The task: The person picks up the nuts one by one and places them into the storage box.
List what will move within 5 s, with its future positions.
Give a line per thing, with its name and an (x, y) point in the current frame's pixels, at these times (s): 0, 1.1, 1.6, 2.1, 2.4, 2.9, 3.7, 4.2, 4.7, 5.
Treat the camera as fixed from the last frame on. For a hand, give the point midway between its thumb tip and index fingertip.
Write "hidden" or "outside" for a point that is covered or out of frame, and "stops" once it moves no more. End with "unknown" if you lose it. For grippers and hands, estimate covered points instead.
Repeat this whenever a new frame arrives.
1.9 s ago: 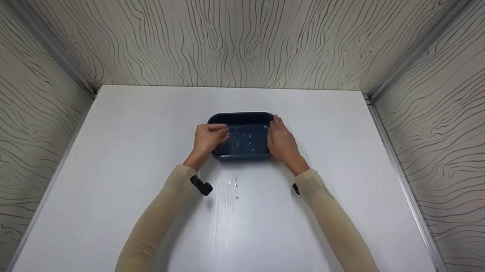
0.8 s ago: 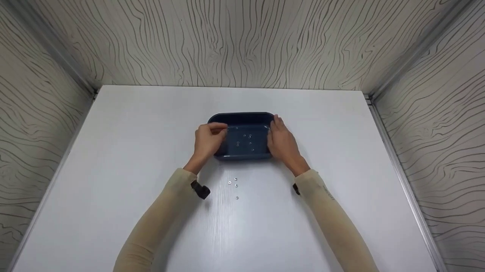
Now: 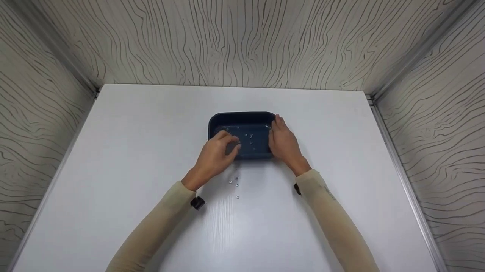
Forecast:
left hand: (245, 151) (239, 180) (238, 187) (233, 190) (232, 190) (230, 191) (230, 192) (229, 192) (229, 193) (232, 190)

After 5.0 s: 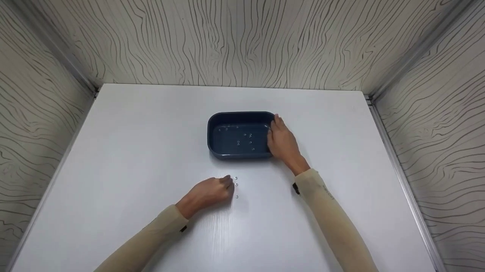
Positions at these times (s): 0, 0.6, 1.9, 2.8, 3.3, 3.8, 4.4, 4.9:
small silver nut: hidden hidden (234, 147) (229, 134) (227, 131) (225, 127) hidden hidden
left hand: (232, 190) (236, 183) (238, 158) (234, 139) (232, 137) (231, 133) (230, 132) (235, 134)

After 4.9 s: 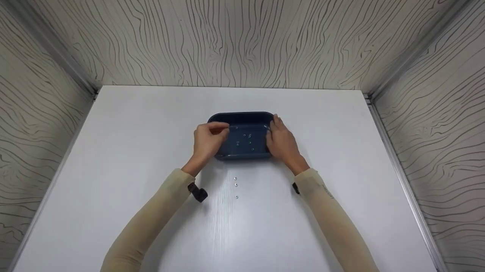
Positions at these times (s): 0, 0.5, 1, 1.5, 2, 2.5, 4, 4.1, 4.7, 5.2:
small silver nut: (237, 197) (237, 197) (237, 197) hidden hidden hidden hidden hidden hidden (244, 172)
left hand: (234, 134) (244, 153) (246, 177) (246, 195) (244, 201) (238, 206) (238, 202) (238, 201) (244, 195) (244, 183)

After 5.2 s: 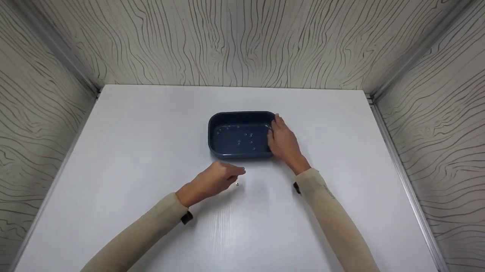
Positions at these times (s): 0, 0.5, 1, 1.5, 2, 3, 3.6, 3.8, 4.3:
small silver nut: (245, 172) (245, 153) (242, 140) (236, 135) (232, 132) (238, 142) stops
left hand: (245, 182) (249, 162) (247, 148) (242, 140) (237, 137) (233, 132) (243, 148) (246, 155) (250, 173)

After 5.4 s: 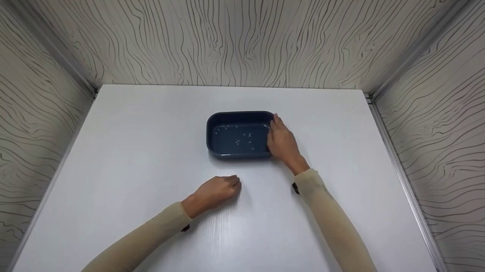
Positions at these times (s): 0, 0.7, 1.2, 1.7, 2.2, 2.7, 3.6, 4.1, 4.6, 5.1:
small silver nut: hidden hidden hidden hidden hidden hidden (235, 159) (234, 147) (231, 137) (228, 131)
left hand: (239, 190) (238, 192) (239, 192) (239, 191) (240, 190) (240, 186) (241, 172) (240, 159) (235, 145) (233, 137)

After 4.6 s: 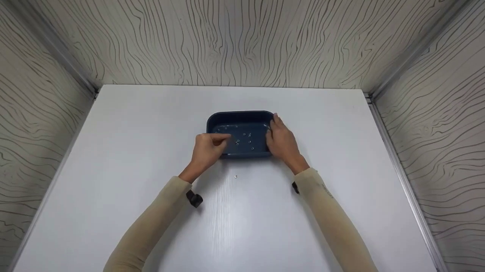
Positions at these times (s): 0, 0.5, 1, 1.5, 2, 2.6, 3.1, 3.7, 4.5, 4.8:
left hand: (235, 145) (233, 137) (231, 135) (230, 136) (228, 135) (236, 139) (241, 151) (248, 177) (240, 182) (237, 185)

